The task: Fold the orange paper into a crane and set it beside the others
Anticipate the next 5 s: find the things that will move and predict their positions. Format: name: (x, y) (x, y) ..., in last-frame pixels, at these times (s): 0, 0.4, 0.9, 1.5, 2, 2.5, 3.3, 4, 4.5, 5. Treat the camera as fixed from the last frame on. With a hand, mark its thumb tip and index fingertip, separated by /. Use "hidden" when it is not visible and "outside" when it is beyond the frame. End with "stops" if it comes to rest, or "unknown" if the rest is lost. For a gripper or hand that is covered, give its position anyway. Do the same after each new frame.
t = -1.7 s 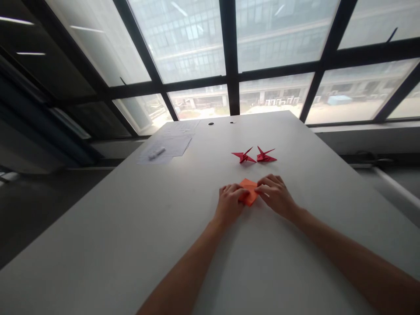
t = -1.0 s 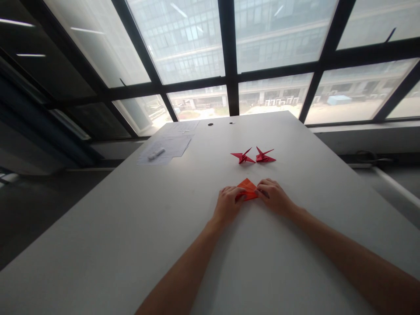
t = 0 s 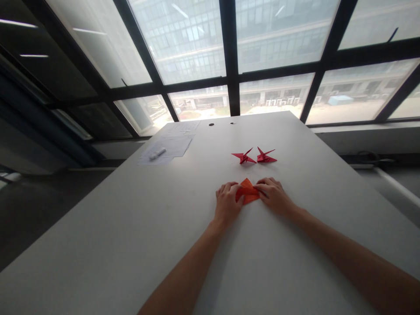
orange origami paper: (247, 191) (248, 192) (249, 194) (247, 197) (251, 198) (250, 198) (250, 186) (257, 176) (248, 192) (249, 191)
left hand: (242, 196)/(244, 188) (242, 197)/(247, 190) (241, 197)/(247, 179) (239, 196)/(245, 193) (246, 197)/(252, 194) (245, 196)/(249, 195) (245, 197)/(250, 193) (247, 191)/(239, 178) (238, 187)/(243, 200) (245, 197)/(249, 184)
right hand: (260, 192)/(252, 188) (261, 192)/(253, 183) (261, 192)/(252, 190) (257, 197)/(254, 201) (257, 191)/(256, 192) (255, 196)/(253, 193) (261, 188)/(256, 179) (266, 178)/(266, 175) (256, 189)/(251, 185) (255, 189)/(252, 184)

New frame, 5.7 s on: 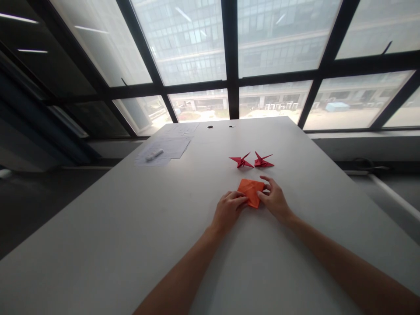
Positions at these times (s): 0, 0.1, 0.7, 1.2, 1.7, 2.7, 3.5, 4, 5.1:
orange origami paper: (251, 192) (251, 193) (248, 195) (247, 194) (246, 201) (246, 206) (248, 212) (252, 210) (250, 210)
left hand: (248, 204)/(252, 199) (248, 204)/(252, 200) (243, 198)/(242, 199) (241, 198)/(242, 186) (237, 190)/(242, 190) (239, 192)/(237, 188) (242, 200)/(247, 184) (250, 208)/(251, 192) (242, 197)/(245, 182)
right hand: (257, 191)/(259, 177) (256, 191)/(258, 177) (252, 191)/(252, 180) (254, 195)/(252, 181) (254, 190)/(251, 190) (253, 192)/(248, 195) (250, 200)/(245, 200) (253, 196)/(249, 192) (256, 196)/(253, 196)

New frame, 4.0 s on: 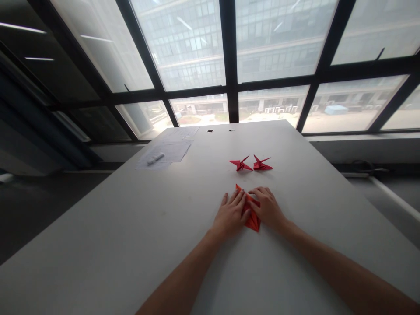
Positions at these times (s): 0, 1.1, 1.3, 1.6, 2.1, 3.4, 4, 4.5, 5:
orange origami paper: (251, 213) (249, 212) (251, 217) (253, 221) (249, 203) (251, 246) (257, 246) (255, 244) (250, 250)
left hand: (249, 211)/(250, 195) (241, 200)/(244, 184) (243, 203)/(248, 191) (248, 211)/(252, 200) (238, 206)/(241, 200) (254, 269)/(253, 226) (249, 249)/(254, 230) (243, 238)/(250, 238) unknown
right hand: (252, 199)/(248, 194) (255, 199)/(252, 199) (253, 202)/(250, 202) (252, 203)/(250, 205) (249, 214)/(247, 203) (265, 269)/(260, 265) (266, 233)/(265, 237) (268, 234)/(270, 241) (262, 241)/(253, 233)

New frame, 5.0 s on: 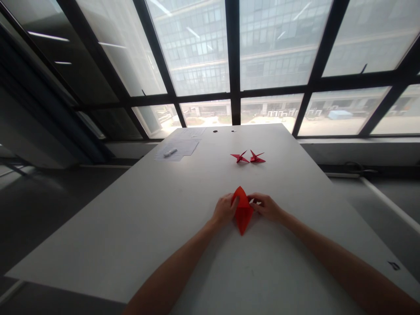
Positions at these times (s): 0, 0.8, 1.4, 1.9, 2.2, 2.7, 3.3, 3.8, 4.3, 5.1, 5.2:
orange origami paper: (242, 210) (244, 203) (245, 200) (243, 201) (247, 200) (250, 201) (250, 203) (251, 202) (248, 203) stops
right hand: (250, 204)/(245, 200) (249, 206)/(244, 202) (248, 206)/(247, 190) (248, 208)/(245, 192) (248, 208)/(244, 193) (259, 194)/(252, 188) (256, 199)/(253, 202) (261, 193)/(256, 192) (260, 197)/(252, 199) (253, 199)/(248, 197) (253, 199)/(248, 197)

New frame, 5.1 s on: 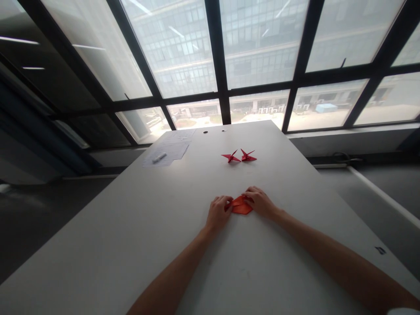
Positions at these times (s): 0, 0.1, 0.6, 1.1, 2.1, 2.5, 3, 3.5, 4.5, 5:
left hand: (232, 205)/(235, 202) (232, 205)/(235, 201) (229, 202)/(234, 195) (250, 223)/(246, 203) (226, 203)/(230, 199) (233, 207)/(236, 201) (239, 212)/(244, 209) (246, 226)/(234, 206) (237, 210)/(242, 210) (243, 221)/(245, 204)
right hand: (246, 199)/(241, 197) (246, 199)/(241, 198) (247, 198)/(243, 199) (250, 196)/(242, 190) (245, 205)/(239, 201) (241, 206)/(237, 206) (242, 206)/(237, 207) (245, 202)/(241, 202) (244, 211)/(242, 211) (245, 203)/(236, 201)

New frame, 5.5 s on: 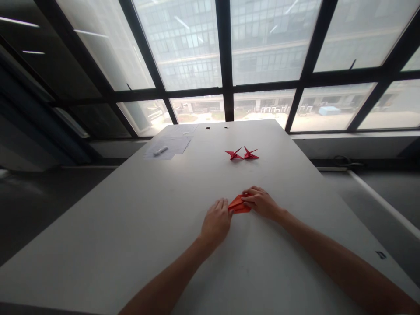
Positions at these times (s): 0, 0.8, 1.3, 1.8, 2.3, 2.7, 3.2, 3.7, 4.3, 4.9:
orange origami paper: (240, 205) (241, 209) (242, 211) (243, 214) (242, 213) (241, 210) (241, 196) (240, 201) stops
left hand: (234, 213)/(230, 202) (234, 205)/(233, 201) (235, 213)/(233, 206) (232, 216)/(234, 213) (236, 213)/(236, 206) (231, 209)/(237, 208) (235, 202)/(241, 199) (235, 204)/(238, 205) (233, 202)/(237, 200) (239, 207)/(241, 199)
right hand: (245, 202)/(241, 202) (243, 205)/(238, 198) (245, 209)/(243, 202) (246, 212)/(242, 204) (246, 211)/(242, 202) (247, 208)/(245, 206) (247, 199)/(245, 203) (246, 204)/(247, 208) (245, 202)/(239, 201) (243, 202)/(240, 204)

